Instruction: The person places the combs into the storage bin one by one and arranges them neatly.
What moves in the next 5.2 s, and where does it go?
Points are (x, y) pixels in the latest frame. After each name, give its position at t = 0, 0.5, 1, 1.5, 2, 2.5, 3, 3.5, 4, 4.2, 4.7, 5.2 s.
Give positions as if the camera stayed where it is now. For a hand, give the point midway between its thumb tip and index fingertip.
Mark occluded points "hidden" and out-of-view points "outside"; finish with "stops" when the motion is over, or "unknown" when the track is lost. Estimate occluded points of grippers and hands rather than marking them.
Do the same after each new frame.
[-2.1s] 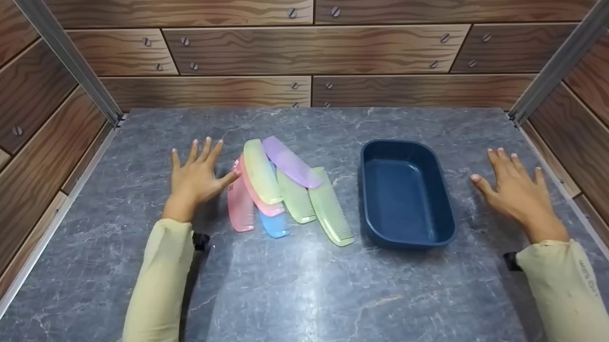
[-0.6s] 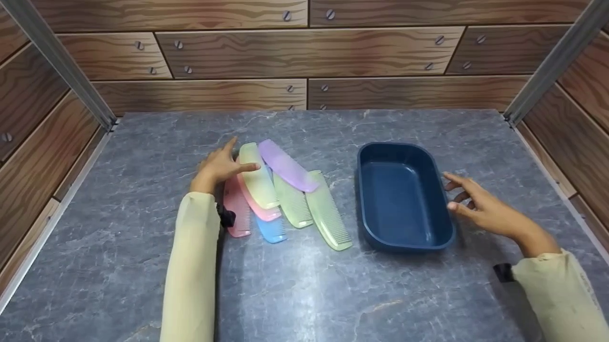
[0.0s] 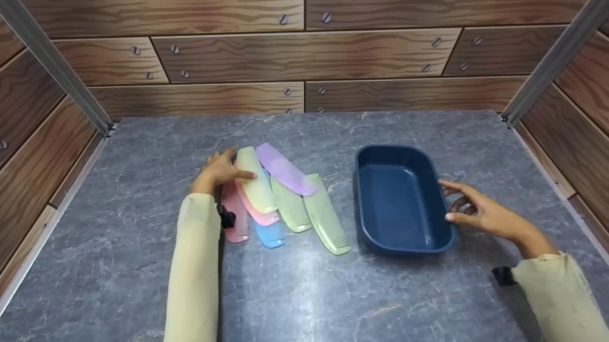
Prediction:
light green comb: (255, 181) (255, 181) (255, 179) (253, 177) (252, 178) (252, 178) (250, 177) (251, 178) (250, 176) (253, 173) (275, 174) (297, 174)
pink comb: (249, 201) (249, 201) (249, 201) (246, 204) (244, 214) (244, 216) (246, 192) stops
left hand: (256, 165) (258, 169) (259, 170) (260, 168) (262, 169) (266, 169) (265, 166) (260, 168) (260, 166) (261, 163) (278, 167) (300, 171)

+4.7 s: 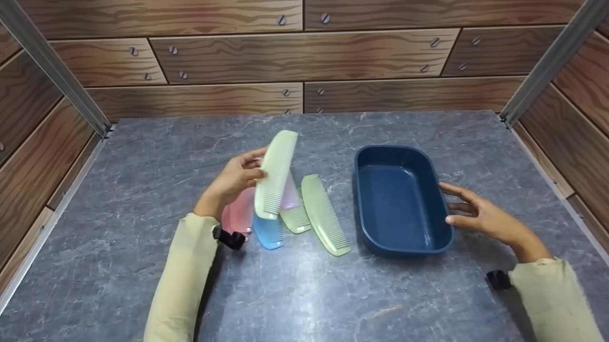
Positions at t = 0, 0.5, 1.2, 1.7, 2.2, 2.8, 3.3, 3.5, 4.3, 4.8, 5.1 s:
light green comb: (274, 175) (296, 175) (319, 171) (342, 164) (361, 165) (371, 169) (372, 173) (374, 175) (377, 180) (375, 183) (376, 190)
left hand: (278, 168) (299, 172) (322, 170) (342, 165) (360, 167) (372, 169) stops

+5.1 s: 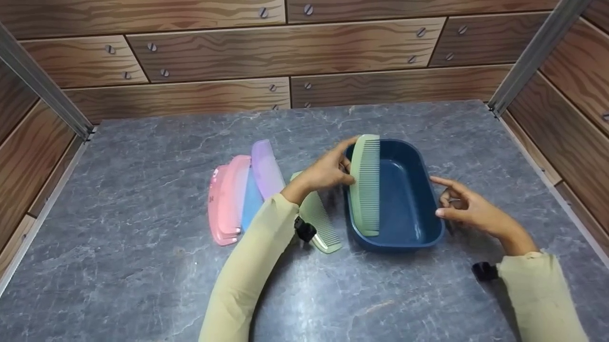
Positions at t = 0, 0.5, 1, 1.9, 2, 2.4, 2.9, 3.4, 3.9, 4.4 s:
light green comb: (365, 184) (365, 189) (365, 193) (371, 203) stops
left hand: (365, 164) (366, 167) (365, 169) (363, 170) (362, 170) (349, 164) (320, 159) (281, 154) (253, 157) (248, 164)

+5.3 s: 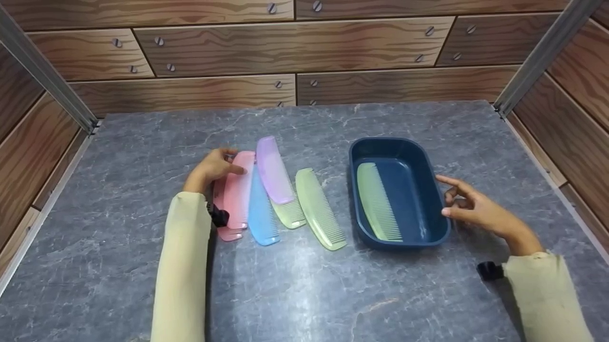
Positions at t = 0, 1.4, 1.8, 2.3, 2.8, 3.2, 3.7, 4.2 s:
pink comb: (238, 190) (242, 191) (243, 191) (246, 189) (254, 185) (257, 181) (276, 177) (293, 174)
left hand: (252, 168) (259, 173) (260, 172) (264, 165) (269, 158) (268, 151) (279, 145) (292, 140)

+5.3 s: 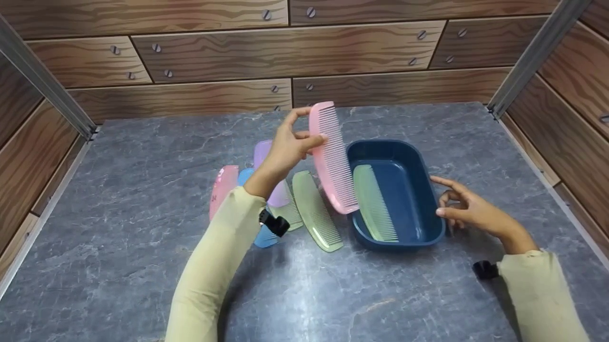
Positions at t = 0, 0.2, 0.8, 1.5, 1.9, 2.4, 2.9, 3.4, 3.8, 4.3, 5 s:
pink comb: (331, 158) (341, 157) (372, 166) (399, 181) (400, 186) (401, 190) (405, 193) (404, 195) (403, 195) (395, 203) (395, 203)
left hand: (330, 131) (340, 131) (369, 141) (397, 155) (400, 162) (399, 167) (400, 168) (399, 171) (399, 171) (399, 171) (394, 165)

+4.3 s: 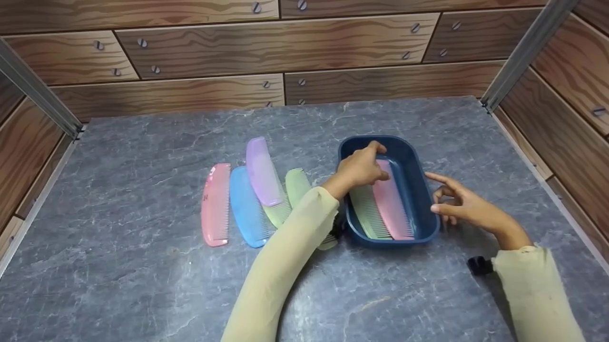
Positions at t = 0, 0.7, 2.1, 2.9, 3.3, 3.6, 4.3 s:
left hand: (394, 167) (388, 161) (305, 139) (252, 161) (232, 165) (226, 170) (229, 181)

